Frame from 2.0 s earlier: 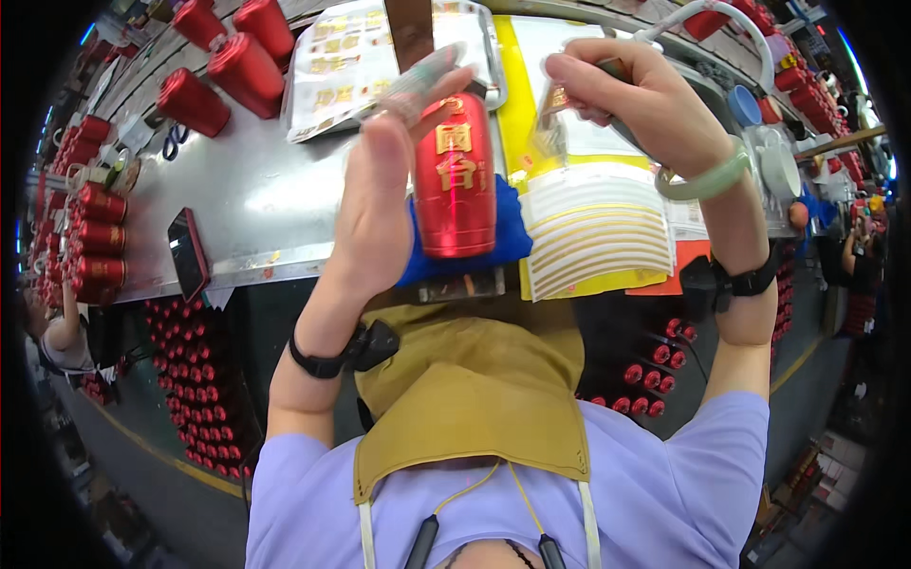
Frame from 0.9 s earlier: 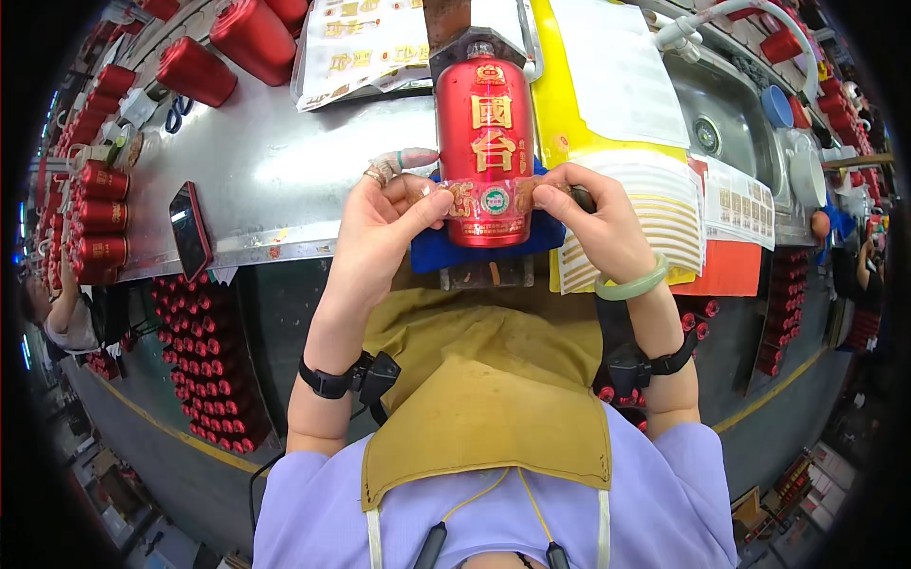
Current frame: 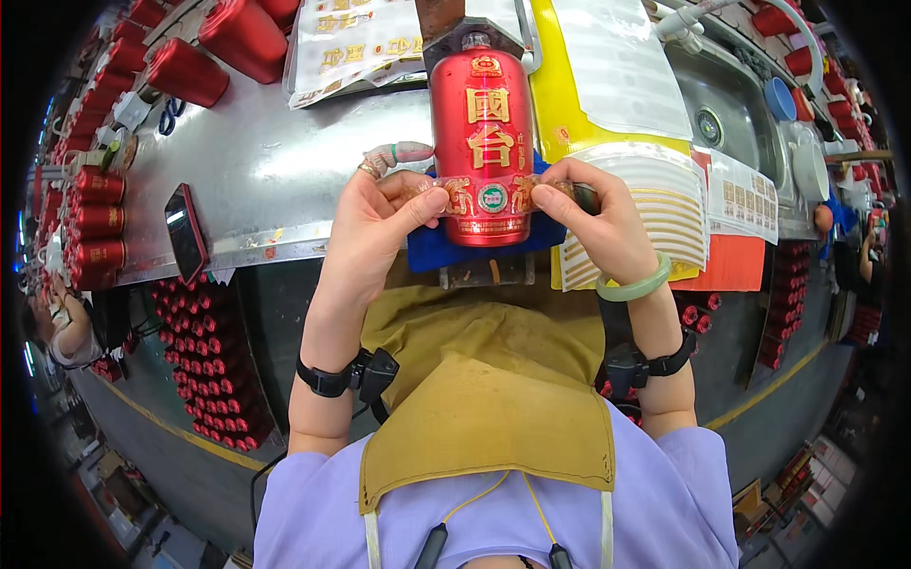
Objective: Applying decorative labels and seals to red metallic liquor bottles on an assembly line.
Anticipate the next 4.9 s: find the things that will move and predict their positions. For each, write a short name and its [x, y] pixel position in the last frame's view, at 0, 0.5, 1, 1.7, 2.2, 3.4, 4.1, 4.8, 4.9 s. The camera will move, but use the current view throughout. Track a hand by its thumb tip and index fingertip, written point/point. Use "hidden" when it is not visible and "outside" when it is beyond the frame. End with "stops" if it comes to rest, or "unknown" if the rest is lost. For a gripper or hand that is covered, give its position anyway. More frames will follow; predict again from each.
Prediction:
gold patterned band label with green emblem: [491, 196] [493, 197] [493, 197] [496, 200] [499, 200] [509, 172] [486, 194] [481, 197] [480, 198]
dark green scraper card: [585, 198] [586, 197] [587, 198] [557, 206] [558, 207] [573, 195] [557, 192] [564, 209] [564, 209]
left hand: [442, 191]/[428, 151] [443, 192]/[428, 151] [443, 192]/[429, 152] [448, 192]/[432, 157] [444, 191]/[428, 157] [497, 255]/[447, 178] [483, 234]/[454, 172] [499, 237]/[508, 176] [502, 235]/[519, 176]
right hand: [535, 192]/[541, 200] [535, 192]/[539, 199] [536, 193]/[539, 200] [568, 185]/[561, 159] [486, 265]/[556, 121] [487, 242]/[547, 116] [496, 193]/[523, 143] [548, 164]/[536, 143] [572, 158]/[548, 139]

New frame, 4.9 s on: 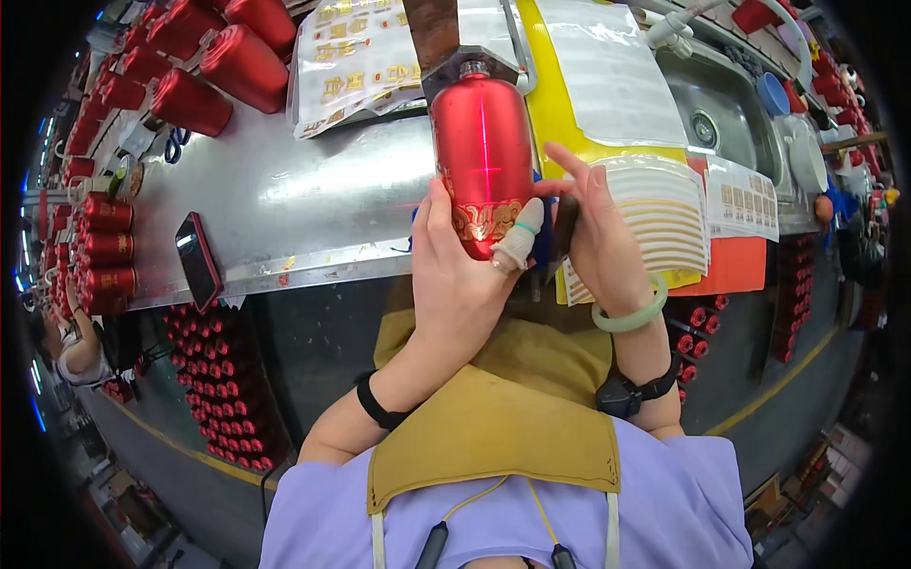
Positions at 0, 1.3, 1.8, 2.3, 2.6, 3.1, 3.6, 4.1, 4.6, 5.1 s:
dark green scraper card: [565, 228] [520, 278] [558, 275] [630, 226] [607, 197] [487, 225] [523, 188] [555, 157] [479, 287] [485, 303]
left hand: [507, 255]/[520, 200] [486, 256]/[449, 156] [465, 256]/[467, 239] [488, 248]/[520, 230] [486, 245]/[509, 214] [497, 246]/[438, 171] [483, 250]/[429, 175] [481, 248]/[436, 170] [475, 247]/[430, 173] [494, 253]/[434, 171]
right hand: [569, 179]/[546, 160] [541, 303]/[520, 296] [560, 283]/[572, 265] [644, 225]/[649, 202] [619, 203]/[630, 172] [521, 231]/[509, 210] [506, 265]/[489, 261] [550, 187]/[548, 172] [527, 260]/[514, 253] [523, 290]/[504, 283]

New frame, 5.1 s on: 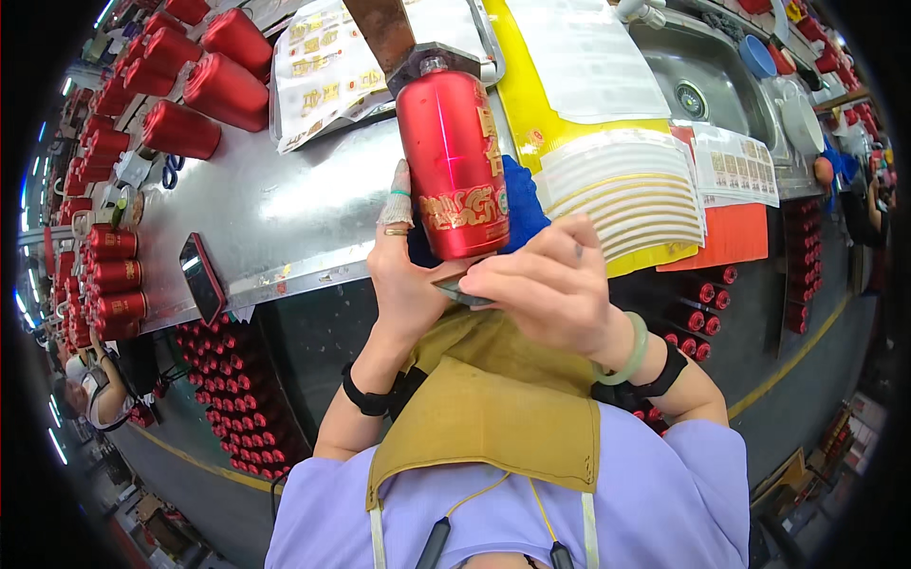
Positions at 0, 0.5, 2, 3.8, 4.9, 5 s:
dark green scraper card: [464, 293] [466, 276] [536, 233] [575, 141] [420, 172] [428, 163]
left hand: [476, 243]/[408, 168] [473, 237]/[408, 168] [462, 218]/[430, 160] [495, 243]/[486, 186] [469, 243]/[411, 189] [474, 237]/[414, 183]
right hand: [503, 277]/[479, 270] [510, 264]/[493, 262] [482, 253]/[514, 212] [583, 132]/[586, 95] [462, 200]/[438, 182] [455, 278]/[449, 272]

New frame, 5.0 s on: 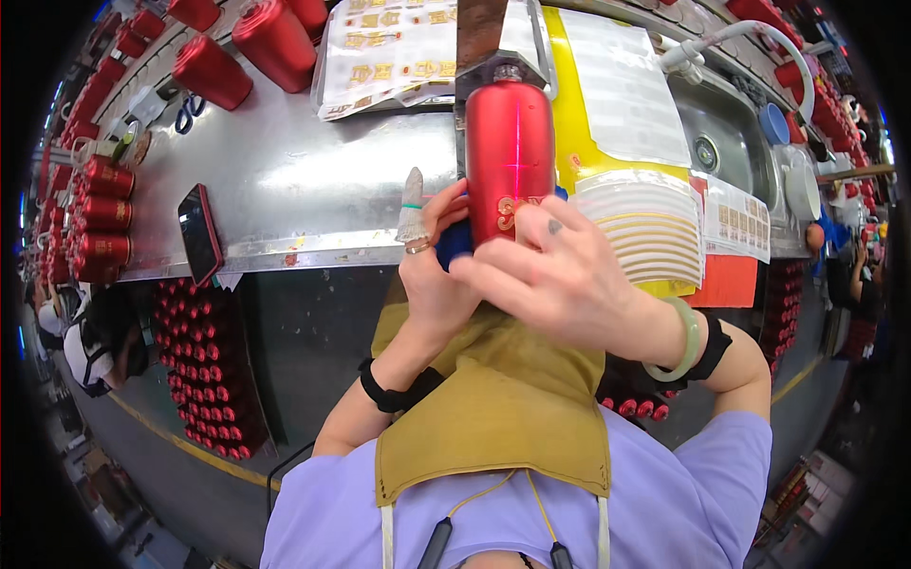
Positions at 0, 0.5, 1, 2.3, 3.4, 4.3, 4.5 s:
gold patterned band label with green emblem: [515, 212] [511, 216] [497, 221] [506, 215] [516, 215] [514, 214] [505, 213]
dark green scraper card: [493, 167] [532, 136] hidden [622, 212] [593, 277] [592, 271] [598, 267]
thin gold trim strip: hidden hidden hidden [620, 242] [517, 257] stops
left hand: [502, 245]/[456, 183] [500, 252]/[450, 191] [495, 258]/[435, 177] [501, 258]/[442, 178] [496, 250]/[453, 185] [491, 253]/[490, 246] [478, 256]/[485, 244]
right hand: [495, 281]/[492, 274] [555, 167]/[548, 151] [520, 302]/[517, 302] [601, 215]/[615, 207] [555, 259]/[560, 259] [548, 255]/[556, 254] [554, 254]/[564, 254]

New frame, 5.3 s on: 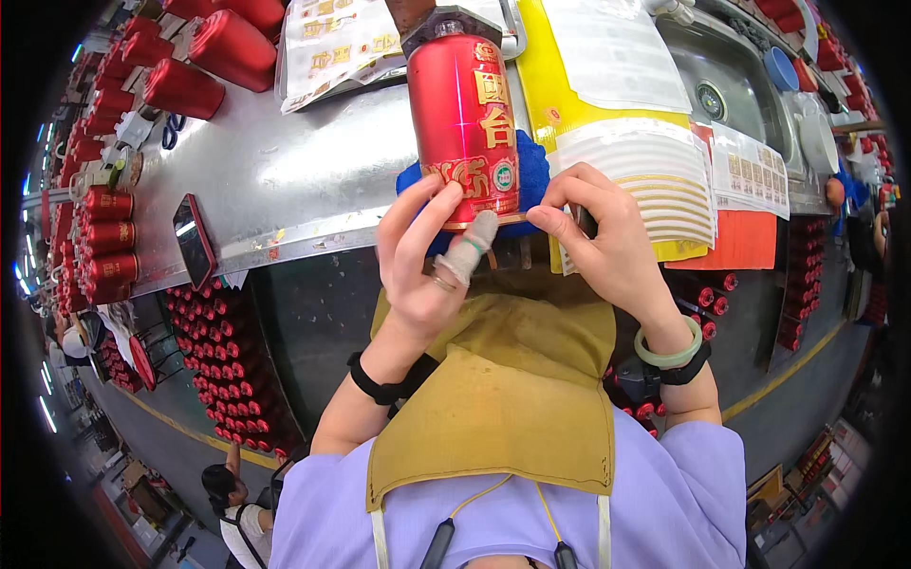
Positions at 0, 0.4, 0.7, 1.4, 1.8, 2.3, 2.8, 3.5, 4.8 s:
gold patterned band label with green emblem: [487, 176] [471, 179] [470, 180] [468, 182] [475, 180] [457, 183] [431, 176] [512, 168] [494, 172]
dark green scraper card: [587, 222] [584, 224] [586, 220] [584, 225] [585, 223] [579, 222] [572, 220] [568, 218] [544, 225]
thin gold trim strip: [505, 219] [493, 222] [501, 220] [489, 224] [506, 221] [487, 230] [482, 223] [482, 220] [461, 226]
left hand: [465, 216]/[476, 205] [447, 226]/[427, 201] [471, 220]/[481, 213] [457, 224]/[450, 205] [482, 221]/[493, 213] [459, 229]/[443, 208] [455, 216]/[434, 190] [447, 219]/[429, 197] [475, 224]/[435, 192]
right hand: [533, 215]/[549, 211] [528, 218]/[543, 212] [532, 216]/[549, 212] [530, 222]/[547, 218] [533, 219]/[550, 215] [523, 222]/[541, 217] [513, 221]/[530, 215] [510, 215]/[530, 211] [543, 178]/[535, 176]

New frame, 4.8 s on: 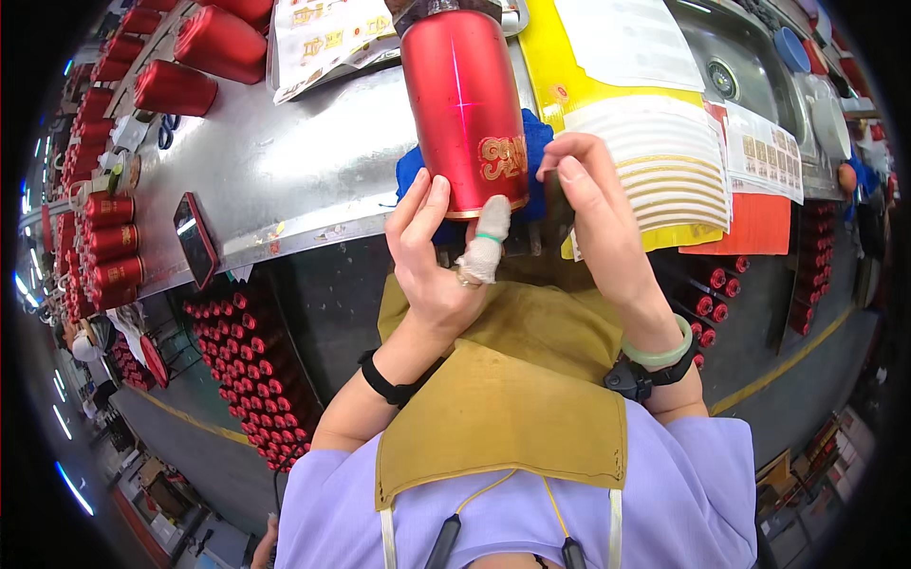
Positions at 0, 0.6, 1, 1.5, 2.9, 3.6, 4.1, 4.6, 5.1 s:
dark green scraper card: [558, 213] [564, 218] [718, 158] hidden [545, 63] [551, 67] [536, 151] [520, 194] [521, 188]
thin gold trim strip: [468, 213] [475, 210] [485, 214] [480, 216] [492, 218] [490, 219] [482, 220] [467, 220] [470, 221]
square gold character seal label: hidden hidden hidden [731, 110] [477, 86] stops
left hand: [484, 212]/[440, 181] [471, 203]/[407, 141] [471, 204]/[449, 141] [463, 210]/[442, 143] [489, 119]/[437, 68] [483, 116]/[428, 65] [461, 112]/[429, 70] [463, 110]/[430, 69] [431, 101]/[422, 75]
right hand: [556, 163]/[547, 160] [551, 203]/[556, 190] [725, 135]/[711, 121] [722, 98]/[720, 93] [465, 59]/[505, 30] [472, 52]/[502, 31] [540, 117]/[527, 91] [516, 168]/[507, 140] [528, 152]/[515, 129]

